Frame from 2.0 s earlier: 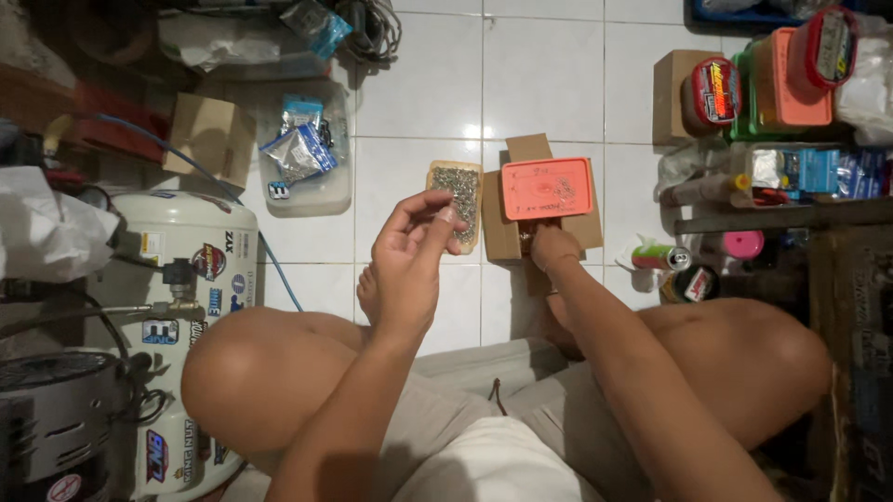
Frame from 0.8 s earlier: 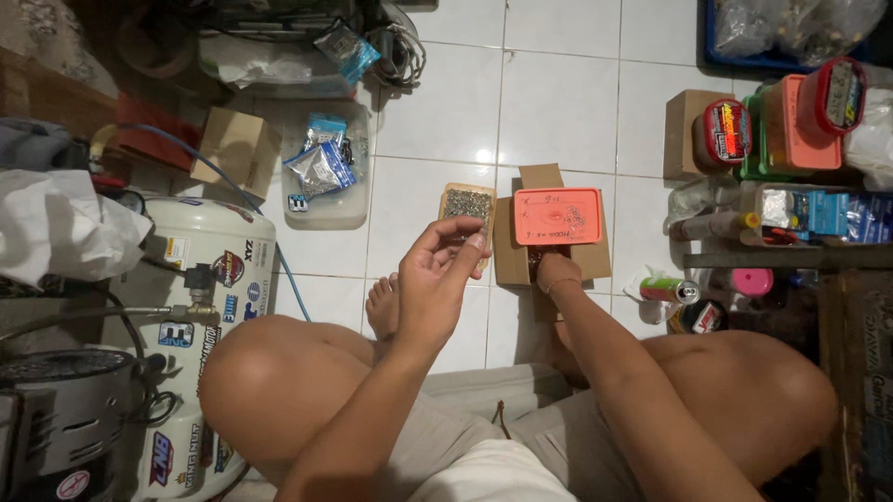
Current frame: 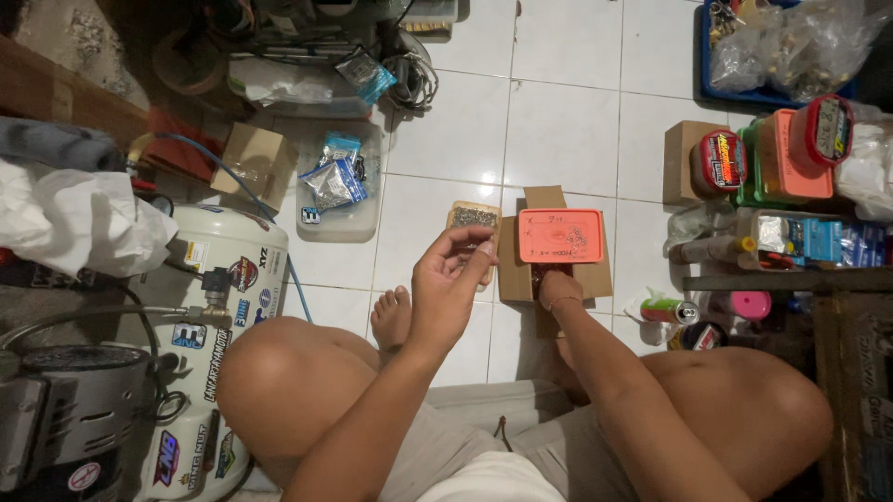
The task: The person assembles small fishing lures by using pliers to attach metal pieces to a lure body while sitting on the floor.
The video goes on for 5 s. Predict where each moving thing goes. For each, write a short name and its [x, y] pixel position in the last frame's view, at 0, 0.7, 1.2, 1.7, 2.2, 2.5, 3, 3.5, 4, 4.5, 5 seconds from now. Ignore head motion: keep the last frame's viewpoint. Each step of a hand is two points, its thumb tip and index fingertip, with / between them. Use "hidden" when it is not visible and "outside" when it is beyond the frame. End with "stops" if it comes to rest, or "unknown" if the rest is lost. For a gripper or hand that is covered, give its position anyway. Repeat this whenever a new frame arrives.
small dark pliers: hidden [544, 266] [571, 273] [574, 278] [578, 280] [569, 285] [525, 281] [520, 283] stops
small metal lure body: [493, 236] [492, 246] [520, 269] [524, 270] [530, 275] [524, 274] [514, 269] stops
left hand: [489, 250]/[487, 233] [488, 255]/[487, 238] [519, 275]/[514, 258] [521, 270]/[521, 262] [528, 280]/[527, 267] [525, 282]/[522, 266] [517, 274]/[507, 260] [513, 272]/[500, 259] [510, 275]/[501, 269] [505, 272]/[505, 268] [503, 272]/[503, 266]
right hand: [549, 290]/[552, 295] [527, 279]/[540, 288] [528, 275]/[528, 269] [531, 271]/[532, 263] [538, 276]/[538, 271] [539, 280]/[542, 260] [536, 296]/[520, 259] [535, 298]/[515, 261] [530, 298]/[513, 259] [521, 291]/[518, 281] [524, 283]/[513, 303]

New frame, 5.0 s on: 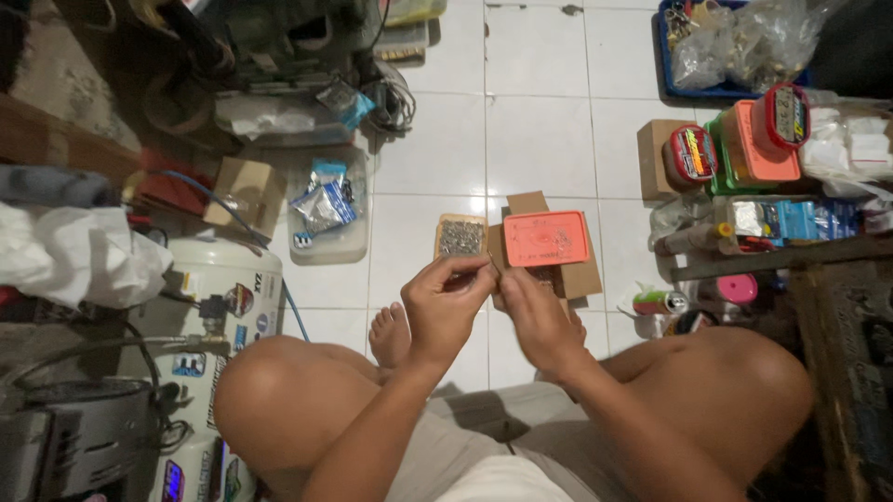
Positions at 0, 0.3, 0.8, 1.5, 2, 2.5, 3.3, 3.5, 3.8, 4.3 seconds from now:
small dark pliers: [500, 279] [499, 281] [508, 297] [569, 254] [606, 227] hidden hidden hidden hidden [537, 226]
small metal lure body: [491, 262] [491, 266] [490, 260] [484, 250] [473, 243] [470, 241] [470, 235] [463, 232] [458, 237] [486, 245]
left hand: [485, 267]/[484, 260] [482, 270]/[487, 265] [487, 265]/[483, 253] [480, 259]/[482, 247] [471, 253]/[472, 235] [467, 252]/[468, 234] [469, 246]/[469, 229] [461, 244]/[462, 226] [458, 245]/[458, 228] [482, 250]/[488, 239]
right hand: [506, 277]/[499, 298] [499, 285]/[504, 290] [514, 273]/[500, 307] [566, 242]/[547, 258] [591, 221]/[591, 232] [552, 304]/[553, 304] [539, 285]/[538, 286] [541, 286]/[540, 287] [547, 292]/[546, 298] [502, 236]/[502, 228]

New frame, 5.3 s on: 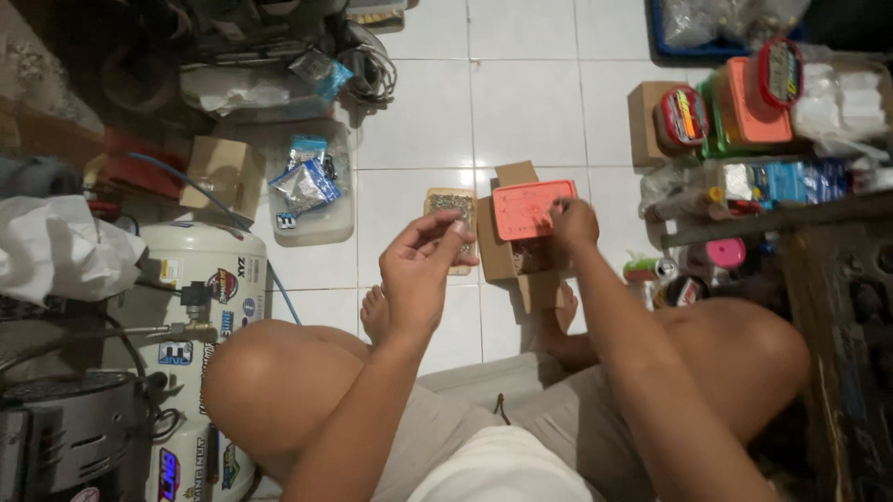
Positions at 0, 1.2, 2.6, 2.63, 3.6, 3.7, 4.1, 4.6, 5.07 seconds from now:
small dark pliers: [560, 206] [531, 220] [528, 219] [528, 219] [525, 222] [526, 223] [523, 184] [515, 226] [543, 251]
small metal lure body: [463, 220] [463, 218] [463, 217] [463, 217] [460, 219] [461, 219] [462, 220] [476, 238] [507, 254]
left hand: [461, 228]/[457, 215] [458, 227]/[455, 209] [454, 228]/[461, 207] [456, 227]/[462, 207] [456, 225]/[458, 208] [457, 225]/[459, 208] [460, 224]/[456, 211] [473, 241]/[470, 222] [507, 259]/[503, 241]
right hand: [553, 210]/[553, 205] [541, 221]/[539, 224] [541, 225]/[538, 224] [541, 225]/[537, 223] [540, 229]/[538, 226] [538, 231]/[539, 225] [514, 195]/[519, 189] [488, 241]/[478, 229] [516, 263]/[520, 250]

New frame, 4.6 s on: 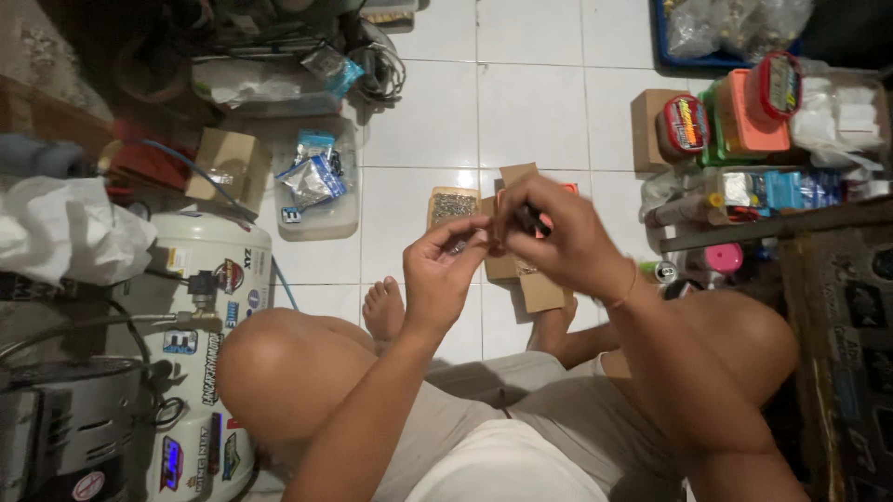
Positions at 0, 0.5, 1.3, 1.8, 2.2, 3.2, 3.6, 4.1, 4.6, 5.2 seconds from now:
small dark pliers: [530, 220] [554, 247] [577, 241] [535, 275] [531, 276] [527, 276] [524, 275] stops
small metal lure body: [490, 231] [519, 248] [525, 260] [509, 238] [509, 240] [515, 242] [510, 240] [509, 241] stops
left hand: [487, 235]/[485, 216] [519, 253]/[515, 236] [523, 260]/[526, 252] [502, 239]/[505, 230] [500, 240]/[502, 231] [506, 244]/[507, 234] [504, 243]/[503, 232] [504, 244]/[499, 234] stops
right hand: [502, 234]/[495, 222] [527, 258]/[532, 245] [529, 261]/[553, 241] [546, 257]/[509, 278] [542, 262]/[504, 301] [534, 264]/[514, 294] [532, 264]/[512, 292] [526, 266]/[505, 292] [527, 265]/[508, 293] [517, 265]/[506, 291]

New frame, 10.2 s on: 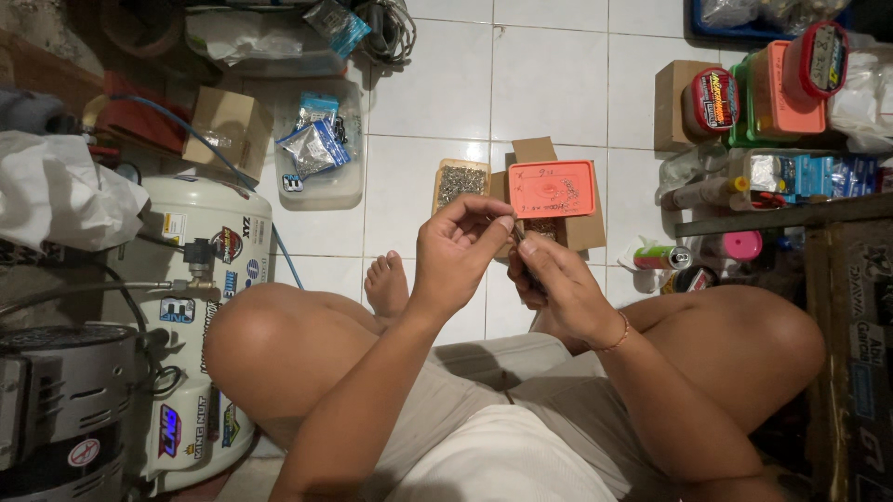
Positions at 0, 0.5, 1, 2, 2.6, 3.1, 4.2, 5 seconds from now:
small dark pliers: [526, 258] [526, 257] [531, 260] [533, 259] [534, 251] [537, 247] [525, 240] [532, 261]
left hand: [507, 220]/[506, 206] [508, 220]/[507, 206] [509, 219]/[511, 206] [513, 216]/[513, 202] [510, 213]/[509, 192] [508, 209]/[510, 190] [510, 215]/[503, 200] [505, 209]/[495, 190]
right hand: [528, 243]/[511, 271] [527, 243]/[511, 269] [531, 237]/[514, 265] [534, 233]/[516, 264] [537, 229]/[516, 261] [543, 230]/[526, 205] [534, 242]/[518, 209] [545, 236]/[521, 203]

